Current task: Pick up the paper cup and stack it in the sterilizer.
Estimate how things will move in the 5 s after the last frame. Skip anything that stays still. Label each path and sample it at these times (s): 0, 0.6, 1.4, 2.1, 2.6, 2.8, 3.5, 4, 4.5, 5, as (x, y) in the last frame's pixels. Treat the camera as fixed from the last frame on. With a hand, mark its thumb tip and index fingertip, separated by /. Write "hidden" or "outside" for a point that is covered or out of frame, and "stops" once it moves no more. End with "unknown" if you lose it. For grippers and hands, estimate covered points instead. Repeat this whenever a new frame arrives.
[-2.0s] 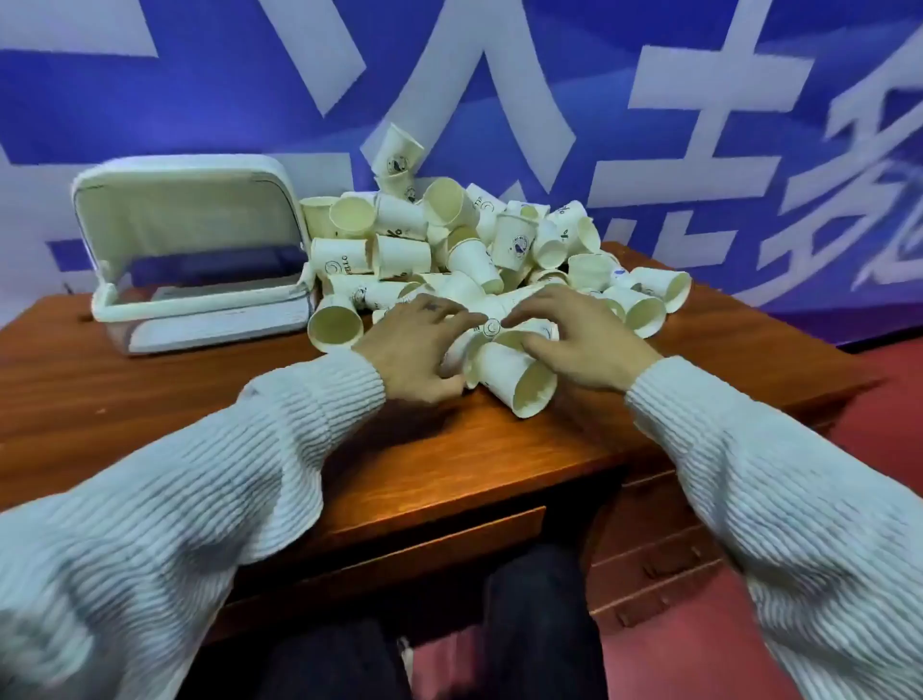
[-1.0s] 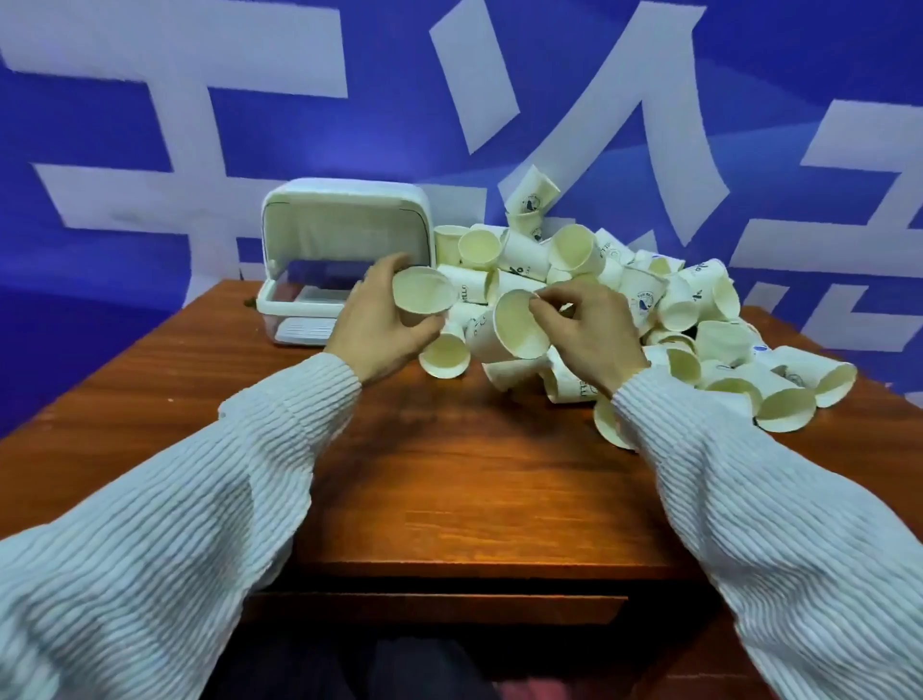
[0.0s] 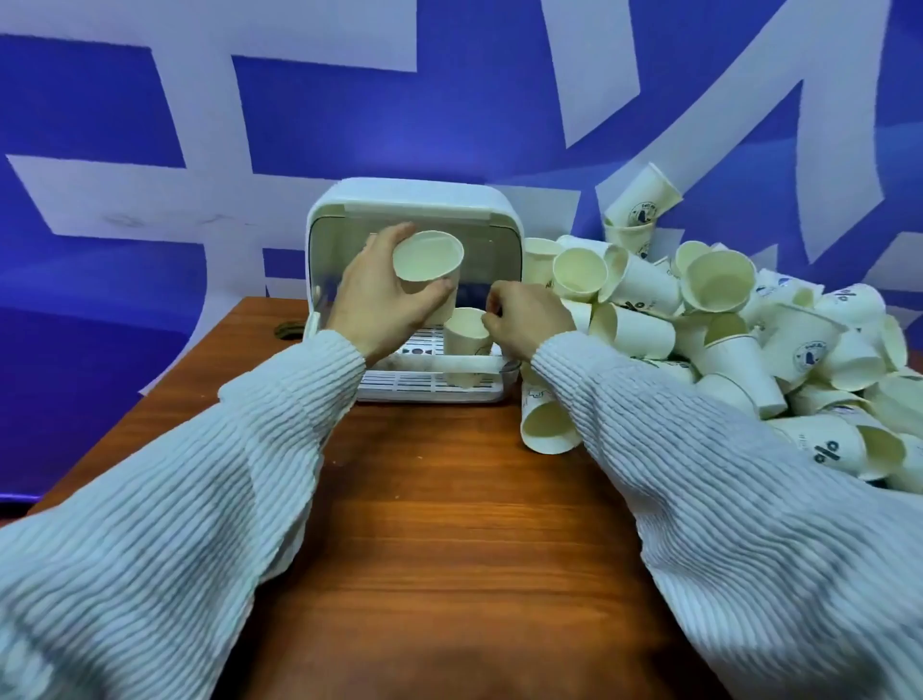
white paper cup: (428, 274) (480, 329) (479, 346) (479, 346) hidden hidden hidden hidden hidden hidden
white paper cup: (548, 419) (548, 419) (564, 393) (411, 251) (446, 261) (461, 297) (465, 325) stops
white paper cup: (640, 443) (640, 443) (649, 418) (480, 295) (462, 331) hidden hidden hidden hidden hidden
white HELLO paper cup: hidden (613, 406) (613, 406) (613, 406) (613, 406) (613, 406) (631, 406) (651, 422) (614, 372) (495, 266)
white paper cup: (553, 363) (553, 363) (553, 363) (553, 363) (553, 363) (553, 363) (553, 363) (582, 368) (543, 299) (412, 240)
left hand: (448, 276)/(411, 221) (489, 327)/(486, 296) (560, 368)/(558, 356) (369, 229)/(371, 218) (404, 226)/(414, 216) (430, 262)/(444, 255) (573, 386)/(570, 353) (581, 379)/(570, 359) (506, 298)/(519, 289) (375, 245)/(359, 219)
right hand: (489, 311)/(492, 312) (593, 316)/(589, 303) (663, 447)/(618, 368) (496, 297)/(503, 299) (490, 310)/(503, 271) (525, 316)/(535, 278) (647, 405)/(619, 384) (657, 377)/(649, 367) (645, 334)/(646, 336) (530, 260)/(533, 244)

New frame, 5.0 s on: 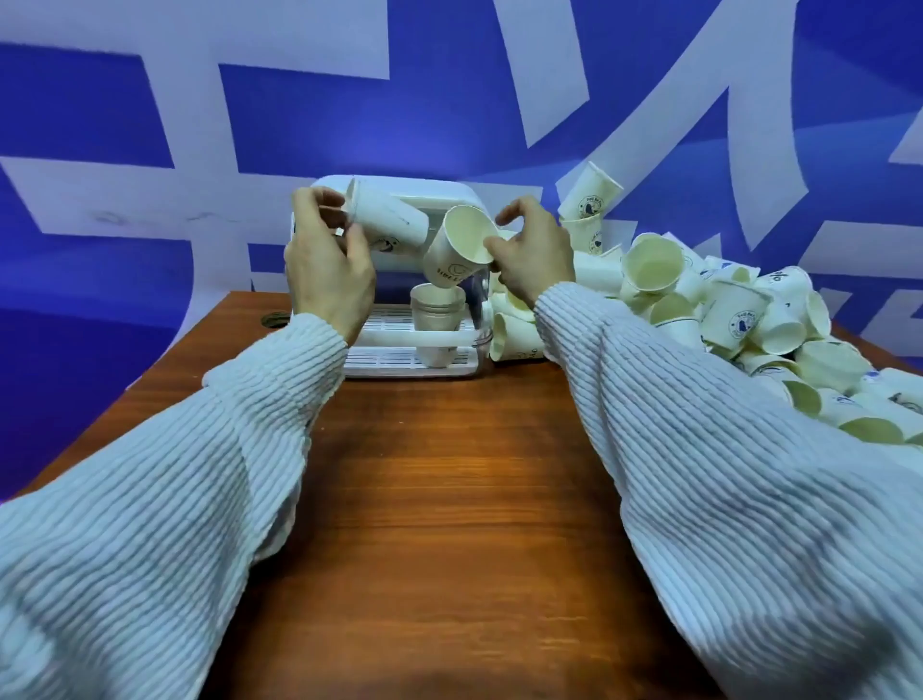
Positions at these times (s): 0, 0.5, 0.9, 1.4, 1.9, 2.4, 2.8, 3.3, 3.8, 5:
white HELLO paper cup: (460, 245) (434, 302) hidden hidden hidden hidden hidden hidden hidden hidden
white paper cup: (385, 218) (382, 229) (431, 276) (431, 292) (431, 292) hidden hidden hidden hidden hidden
white HELLO paper cup: (515, 336) (515, 336) (515, 336) (507, 341) (496, 305) (450, 297) (455, 295) (447, 294) (387, 245) (425, 285)
white HELLO paper cup: hidden hidden hidden hidden (513, 351) (512, 362) (526, 373) (526, 376) (492, 234) hidden
left hand: (353, 225)/(339, 203) (357, 223)/(359, 210) (422, 273)/(434, 265) (434, 310)/(435, 285) (494, 330)/(484, 324) (447, 317)/(437, 312) (452, 313)/(444, 305) (445, 310)/(436, 303) (381, 251)/(376, 250) (443, 298)/(433, 294)
right hand: (491, 241)/(493, 227) (461, 288)/(456, 293) (498, 256)/(490, 274) (518, 342)/(511, 335) (542, 302)/(539, 293) (517, 364)/(508, 332) (542, 365)/(503, 305) (549, 358)/(517, 347) (498, 237)/(518, 240) (514, 283)/(511, 237)

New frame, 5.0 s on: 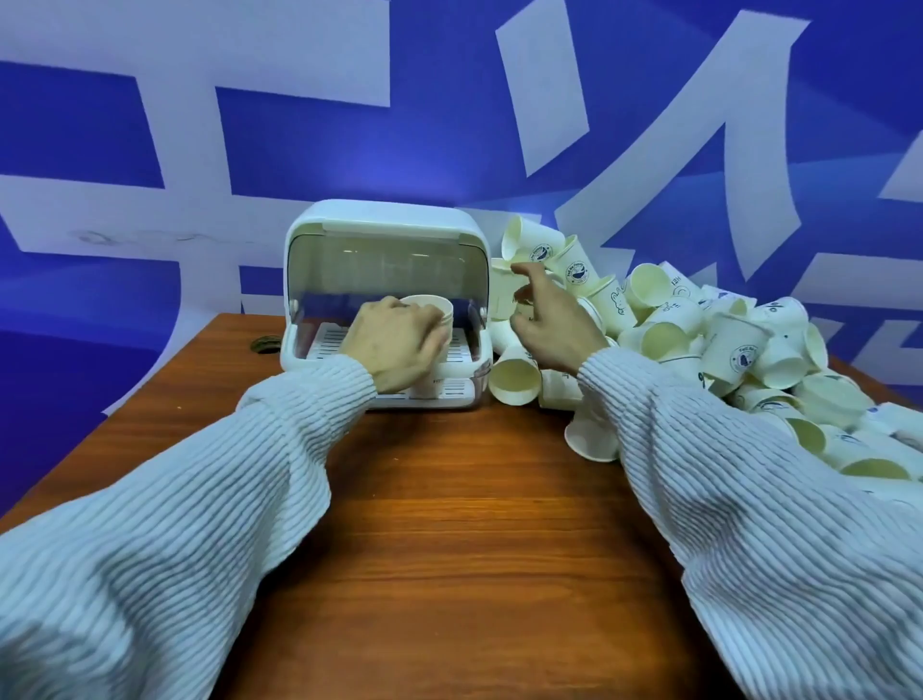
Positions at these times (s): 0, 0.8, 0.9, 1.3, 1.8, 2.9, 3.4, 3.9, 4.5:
white paper cup: (594, 430) (648, 431) (670, 412) (631, 328) (442, 227) hidden hidden hidden hidden
white paper cup: (515, 375) (530, 386) (534, 388) (483, 312) (371, 278) (427, 302) (424, 314) stops
paper cup with percent sign: hidden (661, 452) (661, 452) (661, 452) (661, 452) (661, 452) (661, 452) (661, 452) (640, 427)
left hand: (444, 331)/(434, 325) (516, 370)/(526, 353) (524, 356)/(528, 347) (457, 295)/(461, 290) (340, 260)/(348, 244) (403, 283)/(415, 271) (537, 388)/(543, 352) (567, 427)/(529, 383) (590, 420)/(537, 354)
right hand: (517, 316)/(515, 268) (608, 431)/(579, 382) (611, 415)/(601, 368) (563, 359)/(555, 272) (440, 277)/(472, 231) (460, 352)/(472, 269) (580, 416)/(552, 368) (613, 386)/(603, 364) (634, 393)/(632, 383)

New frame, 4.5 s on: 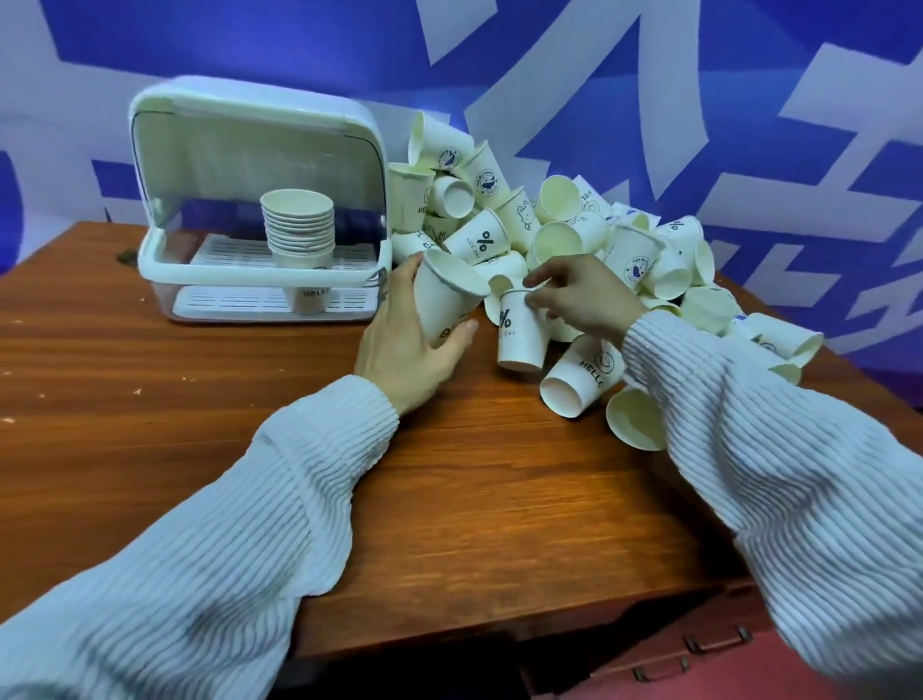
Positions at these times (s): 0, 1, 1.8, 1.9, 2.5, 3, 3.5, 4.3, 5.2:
white paper cup: (446, 296) (167, 159) (319, 201) (319, 201) (319, 201) (319, 201) hidden hidden hidden
paper cup with percent sign: (524, 329) (283, 200) hidden hidden hidden hidden hidden hidden hidden
white HELLO paper cup: (581, 377) hidden hidden hidden (625, 364) (570, 298) (232, 128) (264, 104) (308, 182)
white paper cup: (639, 416) (639, 416) (639, 416) (639, 416) (639, 416) (631, 359) (371, 155) (306, 188) hidden
left hand: (473, 321)/(422, 255) (225, 175)/(154, 152) (336, 192)/(285, 163) (370, 206)/(328, 163) (638, 389)/(607, 321) (577, 319)/(541, 255) (289, 152)/(209, 108) (283, 123)/(267, 60) (348, 219)/(316, 161)
right hand: (525, 299)/(525, 290) (308, 221)/(288, 216) (396, 211)/(385, 193) (429, 215)/(417, 197) (648, 378)/(646, 361) (623, 321)/(623, 322) (418, 144)/(413, 138) (327, 179)/(316, 183) (386, 220)/(382, 208)

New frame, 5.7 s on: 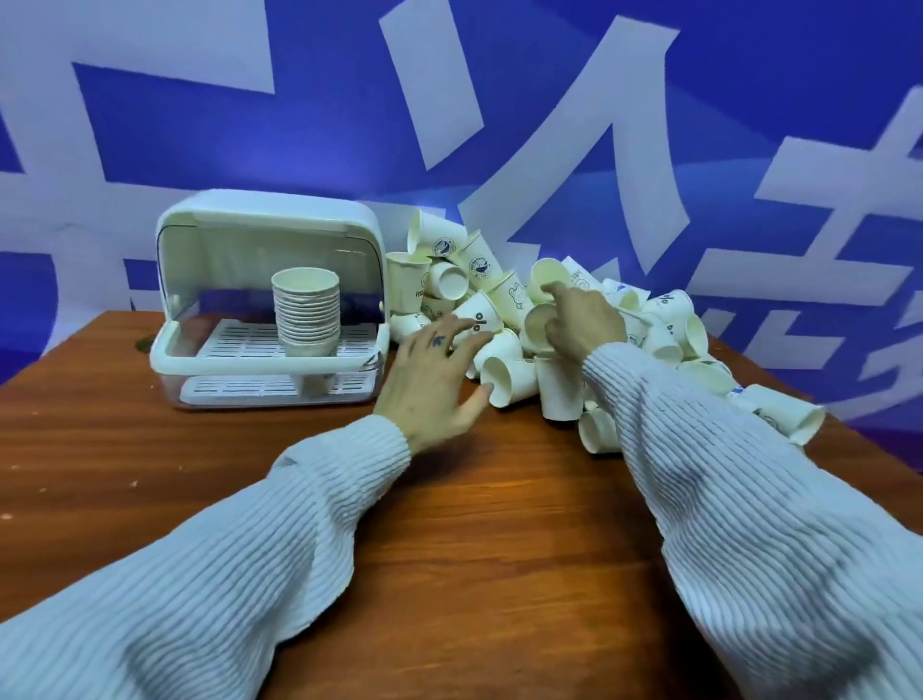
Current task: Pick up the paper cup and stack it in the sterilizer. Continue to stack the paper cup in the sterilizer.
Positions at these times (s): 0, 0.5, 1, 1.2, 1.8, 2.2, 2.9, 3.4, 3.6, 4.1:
white paper cup: (542, 329) (549, 319) (473, 261) (377, 223) (305, 286) hidden hidden hidden hidden hidden
white paper cup: (509, 381) (518, 377) (399, 287) (271, 240) (232, 224) (303, 253) hidden hidden hidden hidden
stack of nested paper cups: hidden hidden hidden hidden hidden (307, 331) (321, 299) (352, 292) stops
left hand: (487, 385)/(483, 337) (527, 384)/(516, 387) (375, 280)/(370, 292) (229, 235)/(235, 251) (197, 220)/(203, 227) (297, 238)/(297, 237) (345, 306)/(292, 250) (375, 293)/(334, 274) (377, 285)/(323, 262) (494, 344)/(486, 323)
right hand: (561, 323)/(543, 293) (577, 292)/(571, 292) (504, 262)/(509, 264) (421, 221)/(423, 211) (332, 280)/(324, 276) (350, 258)/(341, 271) (387, 277)/(385, 277) (435, 285)/(431, 281) (442, 289)/(442, 285) (555, 311)/(545, 313)

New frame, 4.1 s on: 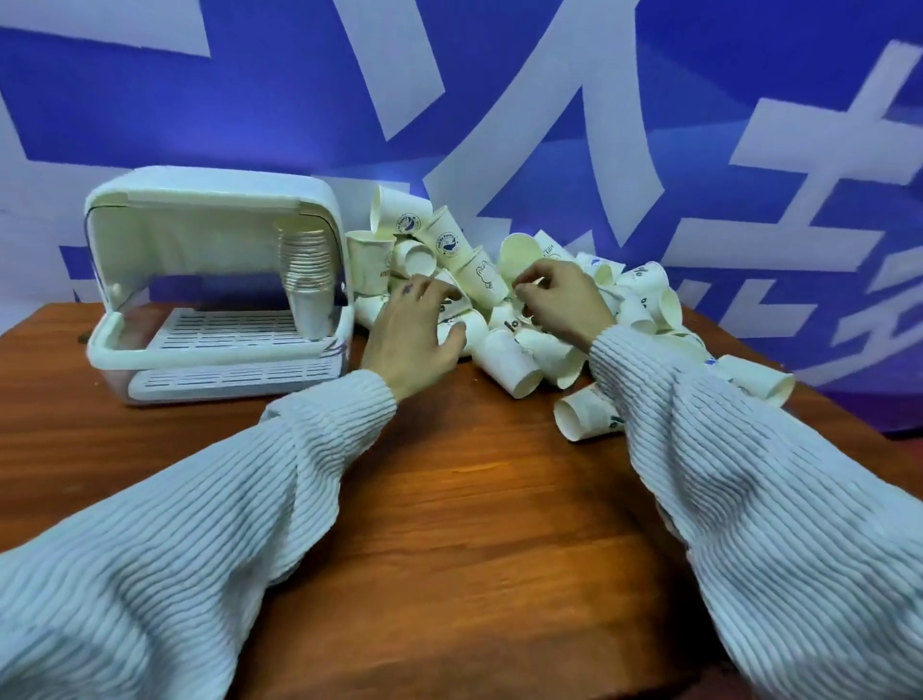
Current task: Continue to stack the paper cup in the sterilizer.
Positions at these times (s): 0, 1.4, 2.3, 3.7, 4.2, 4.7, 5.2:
paper cup with percent sign: (588, 413) (595, 340) (186, 262) (309, 321) stops
white HELLO paper cup: hidden (657, 410) (287, 309) hidden hidden hidden hidden
paper cup with percent sign: hidden hidden hidden (496, 352) (476, 365) (523, 384) (456, 326)
white paper cup: hidden hidden hidden hidden hidden (568, 317) (531, 274)
left hand: (458, 325)/(450, 303) (605, 371)/(582, 311) (213, 276)/(131, 218) (461, 380)/(447, 336) (444, 359)/(422, 325) (541, 410)/(503, 327) (474, 347)/(434, 295)
right hand: (522, 288)/(512, 291) (680, 389)/(693, 373) (298, 311)/(289, 307) (498, 370)/(509, 329) (559, 300)/(574, 265) (582, 311)/(582, 283) (557, 279)/(554, 262)

